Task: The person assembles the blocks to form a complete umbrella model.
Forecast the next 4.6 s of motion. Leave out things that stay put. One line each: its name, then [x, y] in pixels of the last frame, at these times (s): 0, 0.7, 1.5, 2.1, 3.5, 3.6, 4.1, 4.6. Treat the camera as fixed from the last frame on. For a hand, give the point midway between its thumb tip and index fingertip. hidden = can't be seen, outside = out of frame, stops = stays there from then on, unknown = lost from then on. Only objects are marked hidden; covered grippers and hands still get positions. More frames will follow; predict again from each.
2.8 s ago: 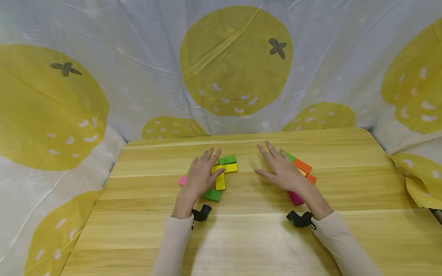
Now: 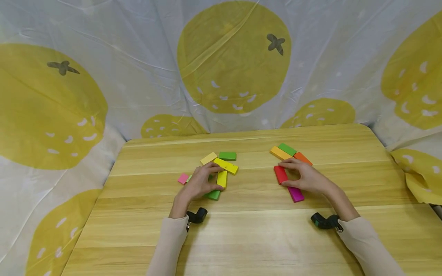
short yellow block: [222, 179] [226, 180] [234, 182] [248, 172] [251, 170] stops
red block: [280, 175] [279, 175] [279, 175] [278, 176] [261, 187] [260, 187] [258, 187] [255, 187]
left hand: [220, 180] [223, 181] [231, 182] [244, 172] stops
right hand: [276, 175] [275, 175] [275, 176] [274, 176] [257, 189] [257, 189] [254, 188] [251, 187]

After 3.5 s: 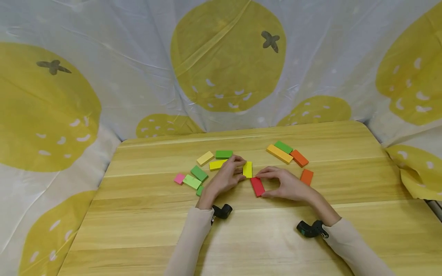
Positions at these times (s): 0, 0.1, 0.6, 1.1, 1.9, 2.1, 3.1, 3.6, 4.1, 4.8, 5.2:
short orange block: [299, 158] [299, 158] [299, 158] [299, 158] [299, 158] [299, 158] [299, 158] [300, 159] [296, 163] [291, 168] [287, 170]
left hand: [242, 169] [242, 168] [242, 168] [242, 168] [243, 168] [243, 168] [245, 182] stops
right hand: [254, 188] [254, 188] [251, 188] [248, 186] [246, 186] [246, 186] [290, 159] [295, 160] [292, 164] [285, 168] [281, 171]

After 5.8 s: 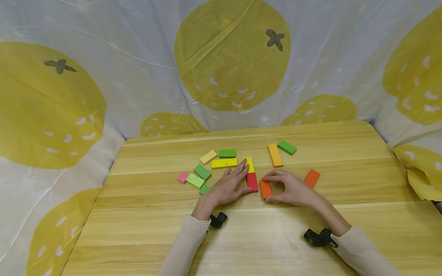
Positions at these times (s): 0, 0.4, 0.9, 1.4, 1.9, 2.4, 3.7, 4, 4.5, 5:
short yellow block: [249, 165] [250, 165] [250, 165] [250, 165] [249, 165] [249, 165] hidden [253, 178] stops
red block: [252, 182] [252, 182] [252, 181] [252, 181] [252, 181] [252, 181] hidden [256, 197] stops
short orange block: [266, 189] [265, 198] [260, 202] [257, 201] [255, 201] [255, 201] hidden [258, 219] stops
long light orange block: [276, 155] [276, 155] [276, 155] [276, 155] [276, 155] [276, 155] [271, 160] [271, 161] [269, 162] [265, 167]
right hand: [260, 191] [262, 199] [257, 204] [254, 201] [252, 202] [254, 201] [267, 159] [266, 161] [264, 161] [259, 168]

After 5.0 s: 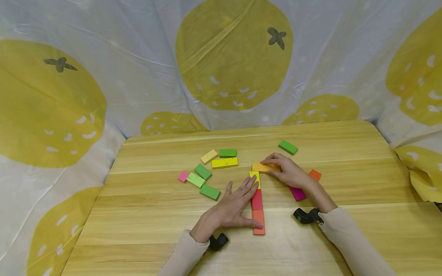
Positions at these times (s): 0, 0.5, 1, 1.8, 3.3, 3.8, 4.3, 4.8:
long yellow block: [224, 163] [224, 163] [224, 163] [224, 163] [227, 164] [236, 166] [241, 168] [241, 168]

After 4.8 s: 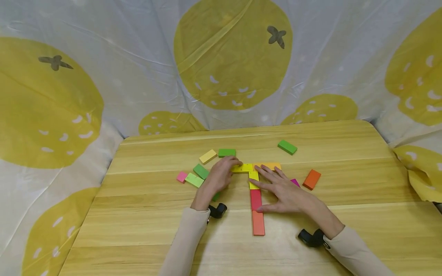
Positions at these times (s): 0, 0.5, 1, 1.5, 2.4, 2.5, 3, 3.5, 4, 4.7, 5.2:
magenta block: [295, 182] [295, 182] [295, 182] [295, 185] [295, 188] [296, 186] [296, 176] [295, 172] [292, 167] [290, 163] [290, 160]
left hand: [233, 169] [233, 169] [237, 170] [255, 184] unknown

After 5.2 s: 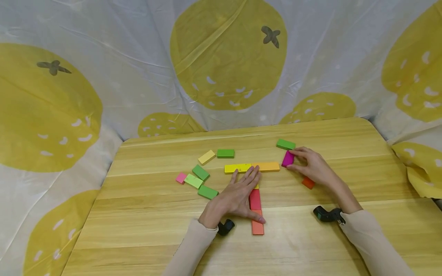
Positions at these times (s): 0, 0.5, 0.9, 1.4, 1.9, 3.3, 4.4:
green block: [286, 145] [286, 145] [286, 145] [286, 145] [286, 144] [278, 145] [277, 147]
right hand: [286, 159] [283, 158] [282, 159] [282, 160] [288, 148] [275, 143] [276, 144]

